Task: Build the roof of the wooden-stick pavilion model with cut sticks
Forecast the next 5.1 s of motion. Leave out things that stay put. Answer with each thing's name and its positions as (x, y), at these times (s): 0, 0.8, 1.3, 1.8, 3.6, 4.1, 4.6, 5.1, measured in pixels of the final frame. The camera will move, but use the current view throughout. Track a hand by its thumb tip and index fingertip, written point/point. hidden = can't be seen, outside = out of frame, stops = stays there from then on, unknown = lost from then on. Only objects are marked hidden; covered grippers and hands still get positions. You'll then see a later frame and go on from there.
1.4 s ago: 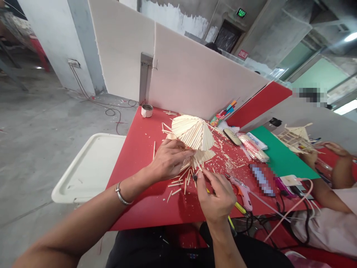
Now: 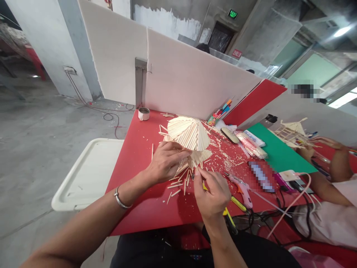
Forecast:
thin wooden stick: (195, 167) (196, 168) (194, 164) (203, 187) (214, 176) (216, 178) (219, 181) (208, 185)
yellow and black cutting pliers: (235, 203) (235, 203) (235, 203) (235, 203) (227, 206) (225, 210) (220, 215) (230, 195)
left hand: (181, 158)/(194, 154) (179, 157)/(195, 153) (178, 156)/(196, 152) (199, 193)/(202, 190) (227, 192)/(219, 186) (221, 196)/(222, 198) (223, 202)/(226, 203) (215, 194)/(205, 183)
right hand: (198, 172)/(197, 169) (198, 175)/(199, 170) (198, 172)/(196, 167) (209, 204)/(210, 200) (233, 232)/(240, 200) (224, 236)/(236, 205) (217, 240)/(232, 211) (232, 217)/(236, 195)

